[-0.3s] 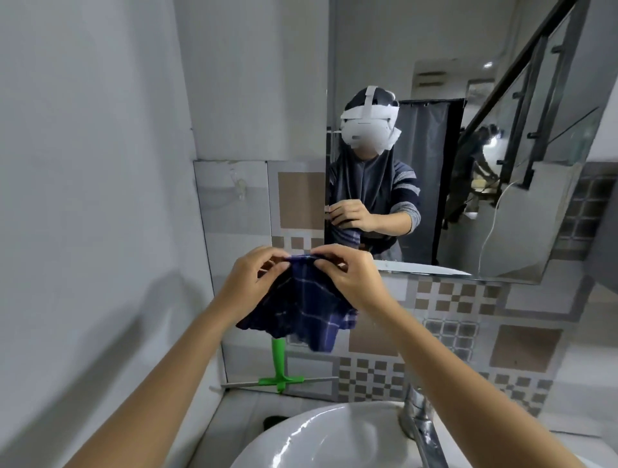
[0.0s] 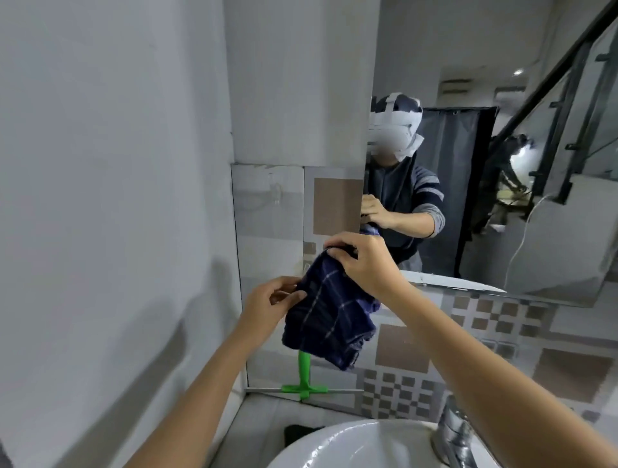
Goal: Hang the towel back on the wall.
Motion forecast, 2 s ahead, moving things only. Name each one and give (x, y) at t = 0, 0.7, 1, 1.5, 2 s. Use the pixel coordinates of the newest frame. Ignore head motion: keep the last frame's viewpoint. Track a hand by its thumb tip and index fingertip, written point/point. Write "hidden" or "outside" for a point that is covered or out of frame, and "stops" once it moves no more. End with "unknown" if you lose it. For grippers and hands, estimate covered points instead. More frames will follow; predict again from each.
dark blue plaid towel: (330, 309) (269, 204) (271, 216) stops
left hand: (307, 291)/(310, 284) (240, 171)/(254, 163) (245, 184)/(254, 179) (252, 184)/(255, 177) (261, 193)/(265, 186)
right hand: (333, 248)/(325, 245) (294, 168)/(285, 164) (292, 179)/(282, 177) (284, 183)/(282, 177) (273, 190)/(276, 183)

